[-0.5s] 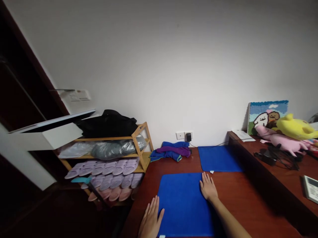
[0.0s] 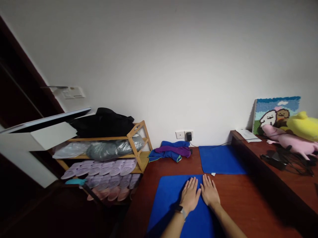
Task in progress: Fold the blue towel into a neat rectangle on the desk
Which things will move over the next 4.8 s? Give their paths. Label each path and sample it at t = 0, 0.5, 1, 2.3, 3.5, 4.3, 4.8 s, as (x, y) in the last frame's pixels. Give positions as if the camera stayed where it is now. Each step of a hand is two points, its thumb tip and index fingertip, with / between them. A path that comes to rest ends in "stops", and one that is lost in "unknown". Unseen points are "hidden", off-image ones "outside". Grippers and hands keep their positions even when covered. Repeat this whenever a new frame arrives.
left hand: (198, 190)/(197, 179) (166, 187)/(162, 179) (166, 187)/(162, 178) (165, 202)/(159, 191) (168, 182)/(165, 175) (193, 189)/(193, 180) (163, 184)/(161, 177)
right hand: (201, 185)/(203, 176) (201, 185)/(204, 176) (201, 195)/(204, 185) (201, 188)/(204, 179) (200, 184)/(203, 176) stops

